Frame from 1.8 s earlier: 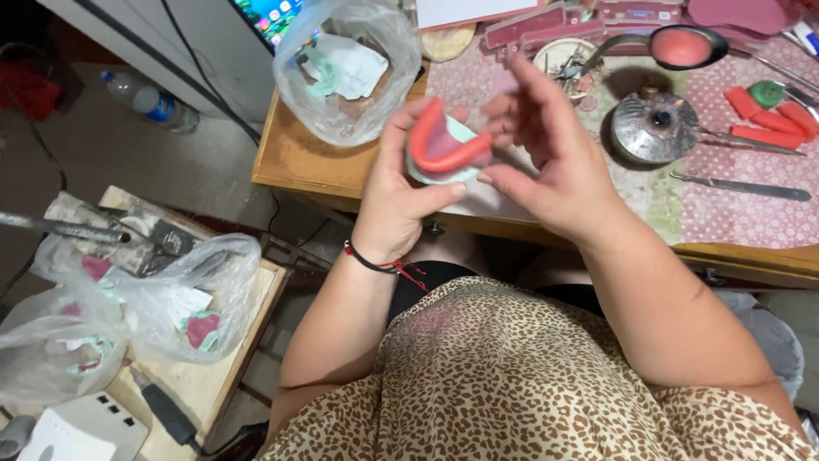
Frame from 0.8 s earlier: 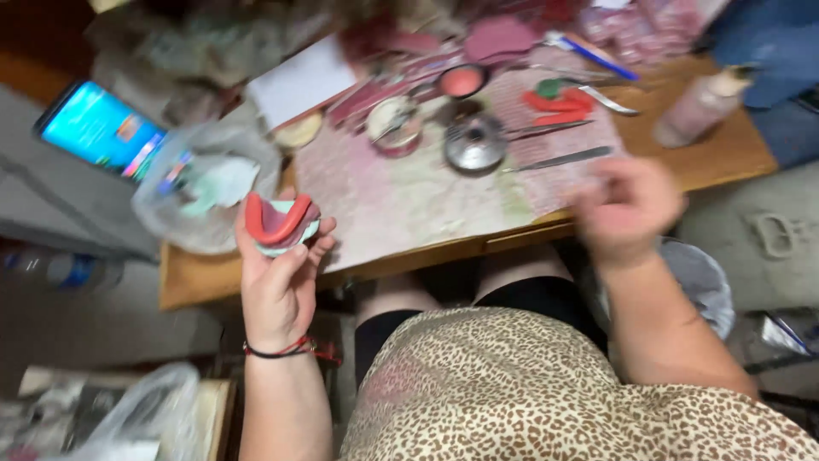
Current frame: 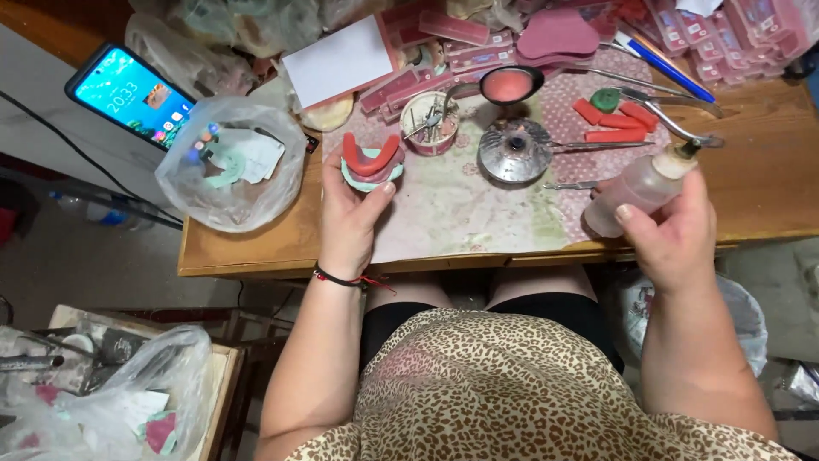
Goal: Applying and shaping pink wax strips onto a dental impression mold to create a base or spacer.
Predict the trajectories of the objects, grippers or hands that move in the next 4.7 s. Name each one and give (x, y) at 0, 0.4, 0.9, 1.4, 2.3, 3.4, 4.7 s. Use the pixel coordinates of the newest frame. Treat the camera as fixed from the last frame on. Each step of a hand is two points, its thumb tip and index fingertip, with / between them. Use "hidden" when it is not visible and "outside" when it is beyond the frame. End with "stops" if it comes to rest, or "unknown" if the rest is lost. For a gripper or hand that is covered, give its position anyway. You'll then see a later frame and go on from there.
green dental cast with pink wax rim: (371, 163) (371, 161) (394, 171) (387, 165) (378, 173) (330, 168) (336, 161)
translucent alcohol torch bottle: (639, 191) (631, 185) (491, 211) (450, 211) (466, 203) (399, 208) (412, 213)
left hand: (391, 185)/(352, 144) (389, 183)/(351, 143) (411, 214)/(378, 143) (395, 206)/(366, 144) (375, 220)/(365, 143) (377, 189)/(287, 171) (379, 172)/(291, 168)
right hand: (622, 208)/(650, 169) (615, 201)/(645, 166) (483, 246)/(500, 185) (446, 244)/(459, 189) (461, 233)/(472, 183) (396, 236)/(406, 189) (408, 233)/(421, 193)

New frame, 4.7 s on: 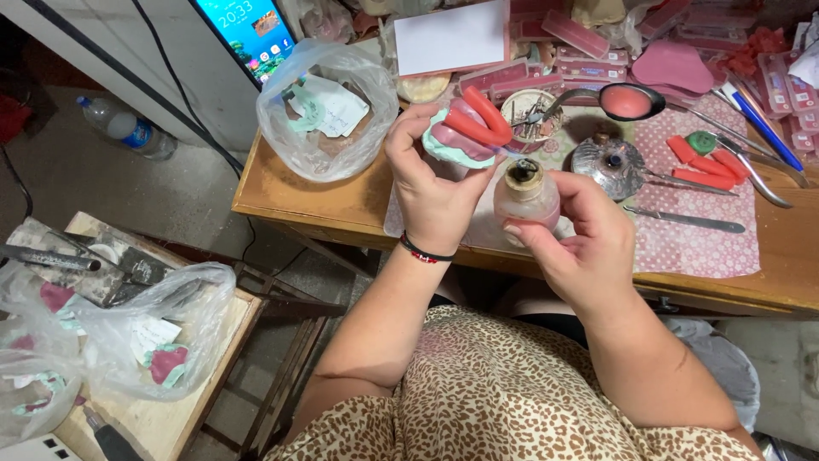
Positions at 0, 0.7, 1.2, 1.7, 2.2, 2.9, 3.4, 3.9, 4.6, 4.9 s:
green dental cast with pink wax rim: (467, 129) (464, 134) (473, 135) (466, 134) (471, 138) (483, 144) (448, 140) (375, 143) (299, 108) (282, 110)
translucent alcohol torch bottle: (526, 200) (534, 199) (513, 191) (538, 199) (550, 198) (553, 190) outside hidden hidden hidden
left hand: (500, 152)/(427, 124) (504, 166)/(424, 120) (500, 162)/(435, 135) (508, 164)/(432, 121) (510, 174)/(441, 123) (498, 174)/(451, 120) (458, 162)/(426, 108) (375, 164)/(363, 112) (286, 125)/(296, 83) (265, 125)/(286, 85)
right hand: (514, 220)/(539, 183) (523, 221)/(547, 181) (498, 222)/(524, 171) (522, 228)/(553, 177) (532, 227)/(561, 178) (541, 221)/(564, 169) outside (747, 259)/(760, 257) (328, 217)/(360, 140) (311, 317)/(278, 278)

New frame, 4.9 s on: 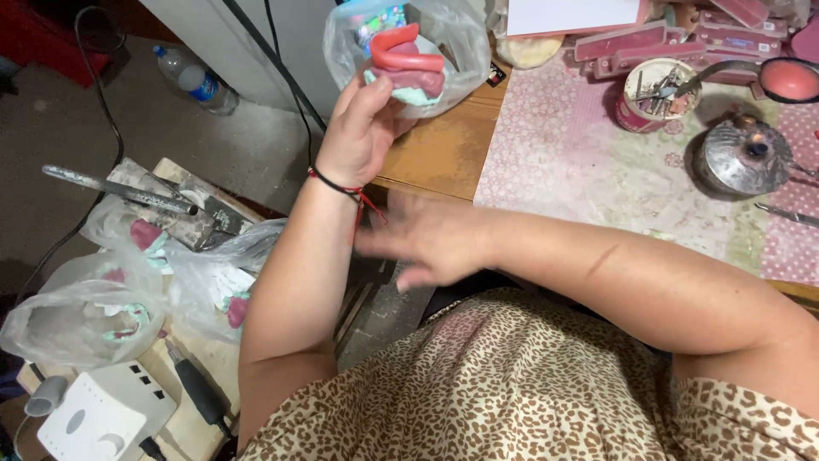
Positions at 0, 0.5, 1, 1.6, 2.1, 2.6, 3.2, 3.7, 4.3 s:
green dental cast with pink wax rim: (404, 67) (395, 131) (451, 138) (523, 142) (530, 149) stops
left hand: (390, 81)/(408, 39) (388, 149)/(398, 95) (451, 153)/(459, 99) (532, 165)/(531, 123) (529, 189)/(541, 109) (480, 160)/(516, 159) (479, 160)/(515, 162) (485, 159)/(515, 164) (491, 164)/(526, 161)
right hand: (399, 285)/(369, 242) (508, 156)/(500, 134) (542, 111)/(530, 91) (563, 94)/(549, 76) (557, 106)/(545, 93) (591, 166)/(531, 150) (593, 172)/(531, 152) (594, 173)/(532, 153) (593, 169)/(537, 148)

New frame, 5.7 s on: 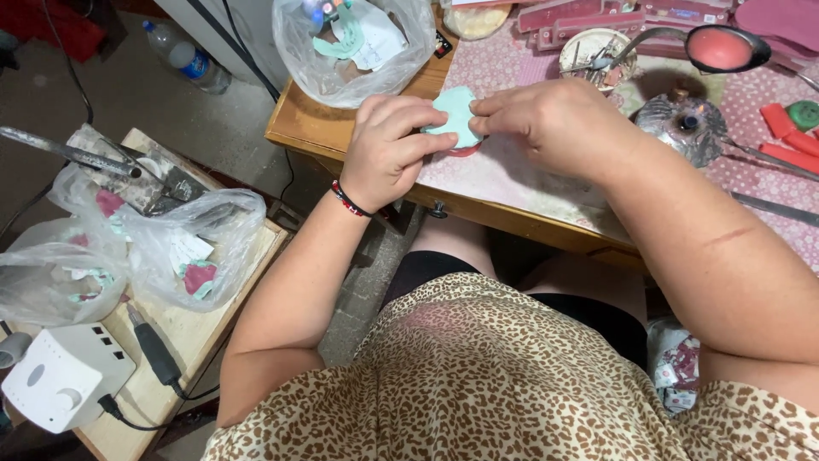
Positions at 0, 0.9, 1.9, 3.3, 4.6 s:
green dental cast with pink wax rim: (454, 120) (453, 121) (467, 119) (473, 97) (482, 102)
left hand: (435, 136)/(454, 142) (400, 141)/(433, 141) (477, 155)/(474, 100) (487, 138)/(427, 44) (509, 149)/(468, 69)
right hand: (532, 141)/(473, 129) (523, 129)/(484, 129) (537, 112)/(487, 79) (506, 129)/(539, 31) (663, 181)/(726, 192)

